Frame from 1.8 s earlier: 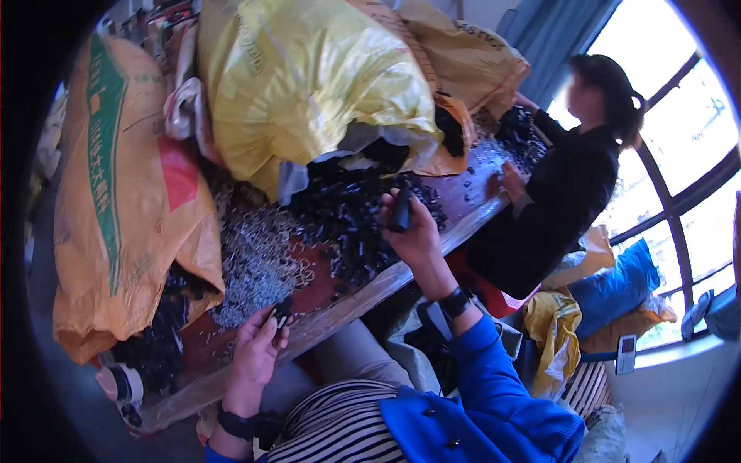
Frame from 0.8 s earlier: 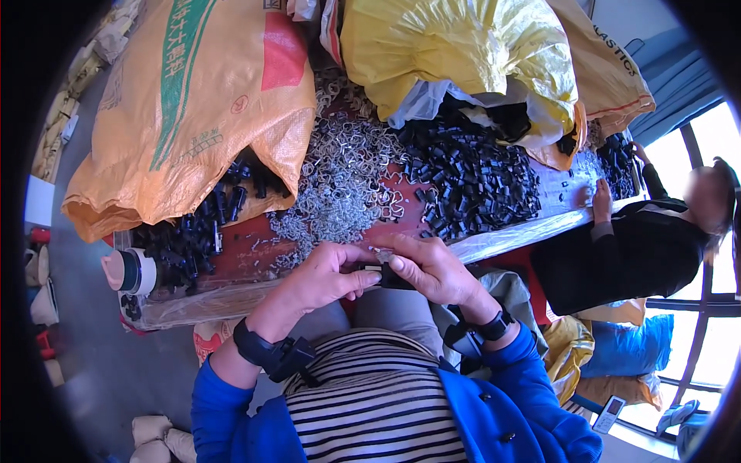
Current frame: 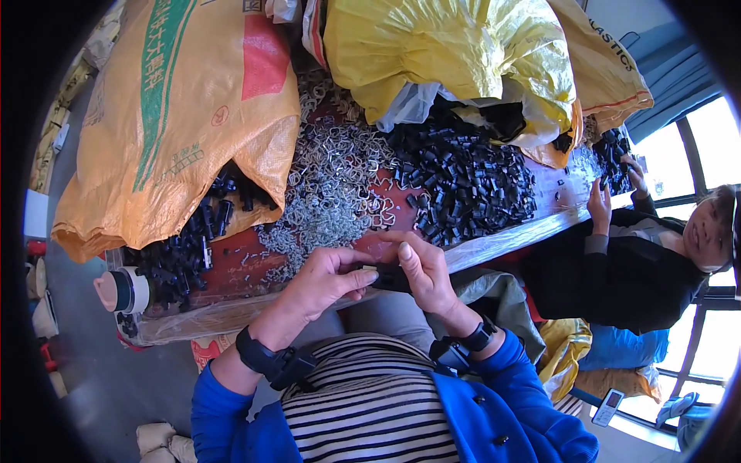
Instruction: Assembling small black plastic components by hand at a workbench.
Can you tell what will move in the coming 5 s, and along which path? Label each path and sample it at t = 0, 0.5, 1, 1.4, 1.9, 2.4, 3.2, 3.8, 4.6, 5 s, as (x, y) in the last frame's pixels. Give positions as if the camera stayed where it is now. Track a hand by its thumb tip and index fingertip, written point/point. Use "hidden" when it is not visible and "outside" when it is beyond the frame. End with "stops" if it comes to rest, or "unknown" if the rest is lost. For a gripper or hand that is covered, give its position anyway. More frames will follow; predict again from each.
black plastic sleeve: (394, 279) (404, 305) (402, 283) (400, 286) (388, 270) (384, 282) (395, 298) (405, 295) hidden hidden
left hand: (374, 275)/(378, 263) (387, 288)/(387, 272) (381, 266)/(379, 248) (387, 288)/(385, 257) (378, 271)/(378, 250) (382, 288)/(370, 242) (395, 319)/(392, 270) (404, 314)/(407, 275) (215, 265)/(202, 243) (215, 264)/(206, 241)
right hand: (398, 250)/(383, 240) (411, 338)/(374, 269) (398, 314)/(375, 248) (395, 311)/(386, 258) (375, 287)/(370, 250) (373, 306)/(382, 247) (387, 328)/(378, 272) (394, 321)/(382, 293) (477, 322)/(484, 314) (414, 259)/(413, 254)

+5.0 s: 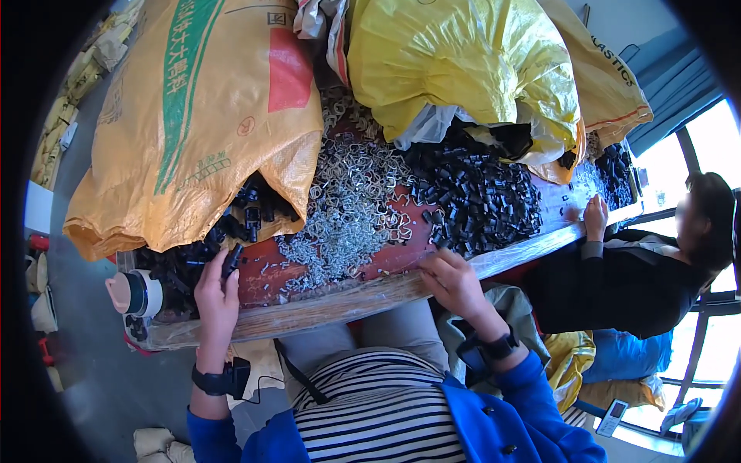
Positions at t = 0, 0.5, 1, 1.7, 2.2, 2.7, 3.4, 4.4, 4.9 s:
black plastic stem: (233, 259) (247, 271) (306, 284) (321, 280) (337, 270) (343, 271) (357, 255) (396, 266) (391, 260)
small wire spring: hidden hidden hidden hidden (363, 260) (365, 259) (384, 247) (403, 272) hidden
left hand: (234, 272)/(226, 249) (254, 285)/(249, 255) (306, 294)/(311, 266) (348, 284)/(346, 269) (362, 267)/(357, 260) (369, 266)/(357, 264) (382, 251)/(371, 257) (383, 268)/(399, 262) (382, 271)/(395, 264)
right hand: (430, 272)/(429, 267) (433, 238)/(433, 231) (431, 233)/(429, 224) (403, 241)/(401, 230) (364, 261)/(359, 256) (375, 258)/(368, 257) (388, 257)/(383, 258) (410, 277)/(413, 274) (396, 278)/(399, 274)

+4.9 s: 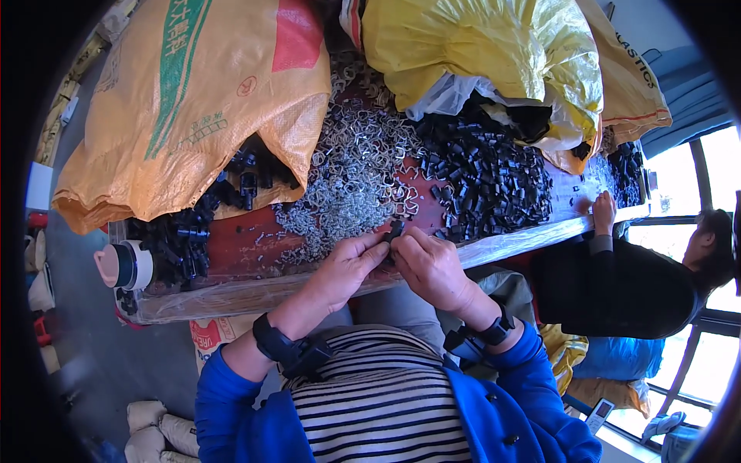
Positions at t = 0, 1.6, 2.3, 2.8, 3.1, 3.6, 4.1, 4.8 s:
black plastic stem: (394, 235) (391, 258) (369, 244) (359, 240) (361, 245) (357, 225) (372, 242) (366, 228)
metal clip: hidden hidden hidden (390, 152) (394, 167) (394, 168) (393, 234) (382, 233)
left hand: (384, 246)/(398, 239) (384, 270)/(398, 264) (355, 246)/(371, 245) (345, 242)/(362, 240) (347, 245)/(362, 242) (345, 228)/(361, 228) (361, 250)/(374, 241) (350, 238)/(367, 229)
right hand: (399, 255)/(402, 251) (398, 278)/(402, 273) (381, 170)/(385, 159) (389, 154)/(391, 153) (394, 161)/(393, 161) (396, 164)/(393, 166) (399, 237)/(392, 233) (390, 234)/(386, 232)

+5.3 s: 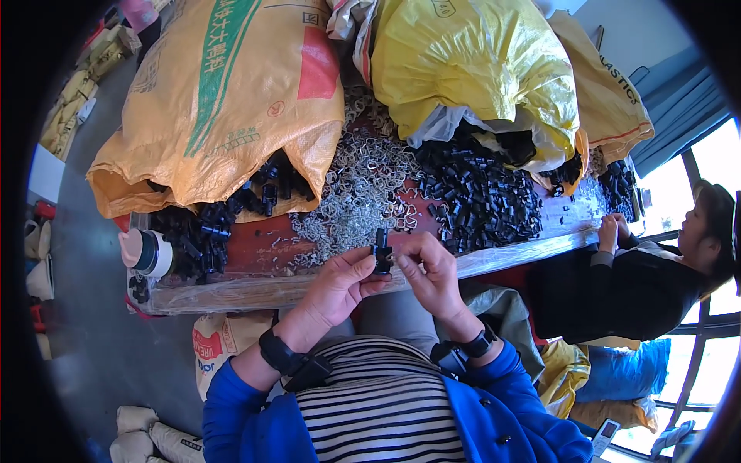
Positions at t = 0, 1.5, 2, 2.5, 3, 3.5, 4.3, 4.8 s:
black plastic stem: (381, 253) (353, 233) (357, 224) (374, 233) (374, 238) (384, 259) (380, 238) (388, 253)
metal clip: hidden hidden (394, 203) (385, 237) (381, 243) (383, 262) (380, 245) (388, 262)
small black plastic button: hidden hidden hidden hidden hidden hidden (450, 214) (410, 260)
left hand: (366, 258)/(380, 251) (344, 243)/(354, 238) (352, 239)/(360, 230) (367, 247)/(375, 233) (365, 246)/(374, 239) (375, 263)/(384, 258) (373, 245)/(380, 244) (382, 263)/(387, 257)
right hand: (400, 256)/(403, 254) (390, 139)/(389, 128) (397, 190)/(398, 202) (389, 233)/(390, 238) (391, 235)/(390, 237) (397, 255)/(400, 250) (455, 216)/(453, 209) (420, 257)/(412, 245)

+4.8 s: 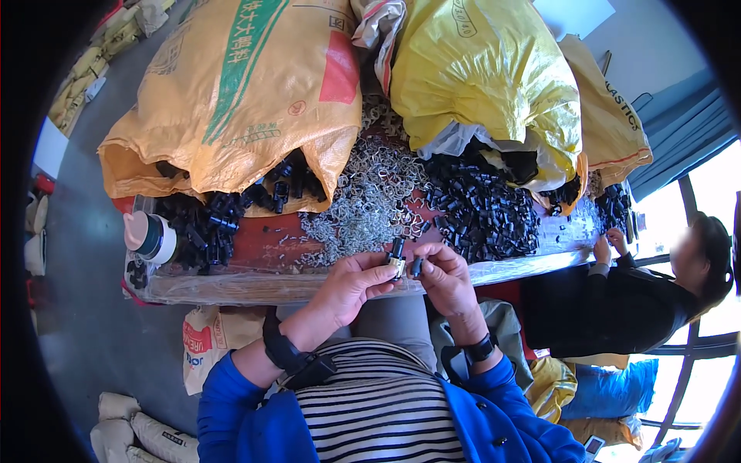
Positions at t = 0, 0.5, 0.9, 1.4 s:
right hand: (427, 264)/(420, 252) (414, 253)/(411, 240) (411, 263)/(410, 250) (400, 273)/(407, 253)

